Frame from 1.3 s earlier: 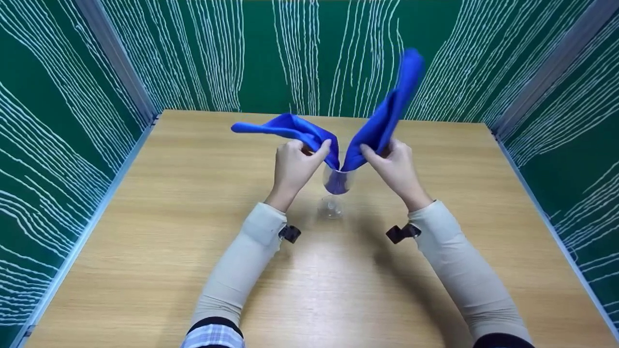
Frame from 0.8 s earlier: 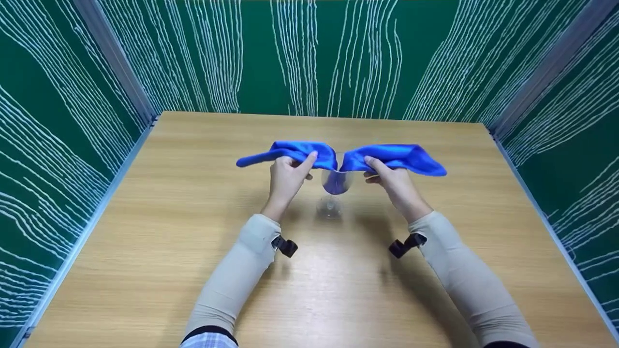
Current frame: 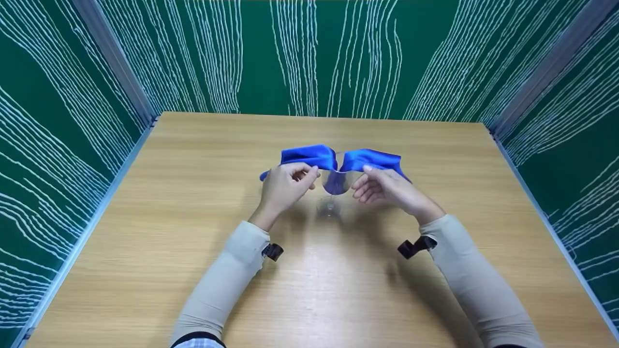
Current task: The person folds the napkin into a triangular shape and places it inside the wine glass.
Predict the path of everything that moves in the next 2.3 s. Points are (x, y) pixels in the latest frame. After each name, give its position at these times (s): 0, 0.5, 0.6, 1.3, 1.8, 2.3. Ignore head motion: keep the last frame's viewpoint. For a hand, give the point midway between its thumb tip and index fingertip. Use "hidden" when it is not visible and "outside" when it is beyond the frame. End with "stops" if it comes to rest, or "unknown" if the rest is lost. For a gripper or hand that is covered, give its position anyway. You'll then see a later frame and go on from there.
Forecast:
left hand: (329, 171) (332, 158) (334, 158) (339, 166) (340, 173) (332, 172)
right hand: (371, 175) (379, 160) (374, 162) (369, 168) (367, 176) (373, 175)

